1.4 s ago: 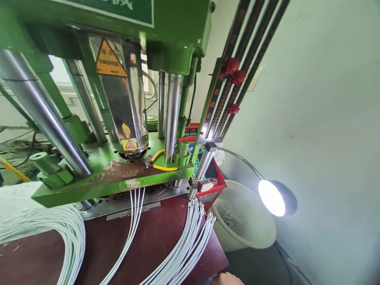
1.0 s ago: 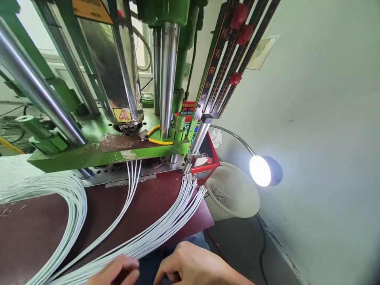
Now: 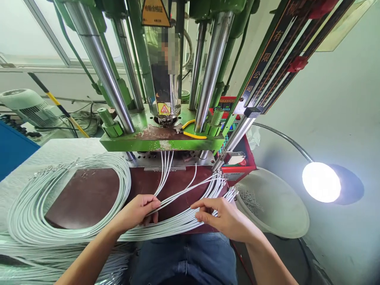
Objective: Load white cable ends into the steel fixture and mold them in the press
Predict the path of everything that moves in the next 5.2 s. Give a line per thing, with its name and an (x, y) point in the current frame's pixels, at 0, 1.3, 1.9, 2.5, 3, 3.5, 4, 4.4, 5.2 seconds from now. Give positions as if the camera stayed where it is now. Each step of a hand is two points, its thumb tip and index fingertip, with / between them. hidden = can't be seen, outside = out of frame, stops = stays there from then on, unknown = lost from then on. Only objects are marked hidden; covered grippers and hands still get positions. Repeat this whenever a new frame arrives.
bunch of four white cables: (169, 200) (168, 202) (177, 198) (194, 209) (210, 220) (210, 246) (208, 248) (207, 250) (210, 245)
left hand: (164, 199)/(158, 215) (163, 220)/(159, 219) (175, 212)/(162, 215) unknown
right hand: (195, 216)/(191, 212) (156, 254)/(152, 229) (185, 212)/(194, 187) (181, 239)/(183, 200) (204, 207)/(189, 219) (213, 198)/(194, 192) (203, 206)/(189, 201) (202, 209)/(186, 208) (206, 214)/(208, 215)

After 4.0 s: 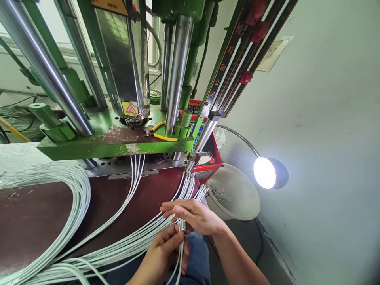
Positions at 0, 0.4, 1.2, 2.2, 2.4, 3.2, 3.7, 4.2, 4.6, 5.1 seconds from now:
bunch of four white cables: (180, 255) (179, 258) (181, 251) (177, 257) (171, 254) (169, 249) (180, 255) (181, 259) (184, 257) (182, 258)
flat steel fixture bar: (133, 174) (133, 174) (133, 174) (133, 174) (133, 174) (174, 184) (184, 203) stops
left hand: (187, 231)/(189, 245) (188, 234)/(189, 241) (190, 222)/(192, 233) (182, 223)/(187, 234) (172, 227)/(177, 234) (172, 214)/(176, 226) (197, 222)/(187, 239) (199, 225)/(192, 242) (192, 222)/(189, 238) (193, 221)/(185, 235)
right hand: (173, 212)/(160, 209) (172, 215)/(157, 216) (177, 220)/(179, 220) (170, 221)/(157, 211) (156, 227)/(147, 219) (177, 193)/(176, 186) (187, 205)/(179, 197) (186, 212)/(177, 204) (187, 210)/(178, 203) (187, 209)/(177, 202)

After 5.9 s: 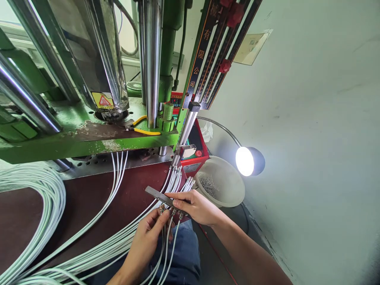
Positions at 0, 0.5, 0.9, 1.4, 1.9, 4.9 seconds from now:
bunch of four white cables: (115, 188) (115, 188) (115, 188) (115, 188) (115, 188) (124, 192)
bunch of four white cables: (166, 249) (165, 251) (165, 252) (168, 250) (169, 247) (152, 210)
flat steel fixture bar: (166, 199) (165, 200) (163, 203) (165, 201) (170, 199) (139, 180)
flat steel fixture bar: hidden hidden hidden hidden (115, 138) (108, 148)
left hand: (171, 212)/(170, 225) (169, 210)/(162, 224) (170, 209)/(162, 223) (167, 211)/(166, 220) (161, 209)/(161, 218) (121, 175)/(132, 174)
right hand: (173, 204)/(163, 197) (172, 202)/(163, 196) (172, 208)/(162, 198) (174, 205)/(164, 196) (178, 202)/(168, 197) (133, 144)/(133, 150)

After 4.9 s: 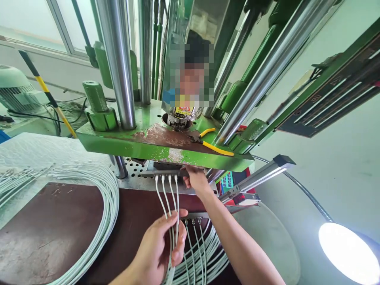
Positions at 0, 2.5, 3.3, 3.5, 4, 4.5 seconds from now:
bunch of four white cables: (173, 226) (184, 237) (43, 178) (0, 160) hidden hidden
bunch of four white cables: (197, 253) (197, 253) (197, 253) (197, 253) (197, 253) (198, 269)
flat steel fixture bar: (168, 172) (168, 191) (169, 194) (168, 195) stops
left hand: (179, 210)/(185, 208) (177, 242)/(195, 228) unknown
right hand: (181, 167)/(178, 171) (173, 199)/(176, 194) (177, 199)/(178, 196) (177, 200)/(178, 196) (188, 209)/(186, 207) (192, 217)/(188, 213)

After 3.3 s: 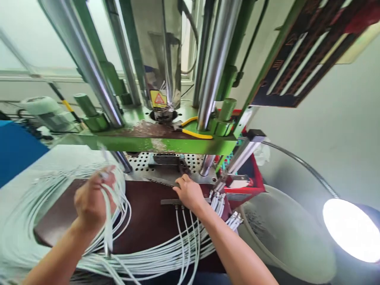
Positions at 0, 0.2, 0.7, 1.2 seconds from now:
bunch of four white cables: (59, 170) (32, 160) hidden hidden
bunch of four white cables: (189, 237) (189, 237) (189, 237) (185, 244)
right hand: (173, 188)/(175, 185) (174, 189)/(175, 186) (181, 195)/(180, 194) (185, 202)/(181, 199)

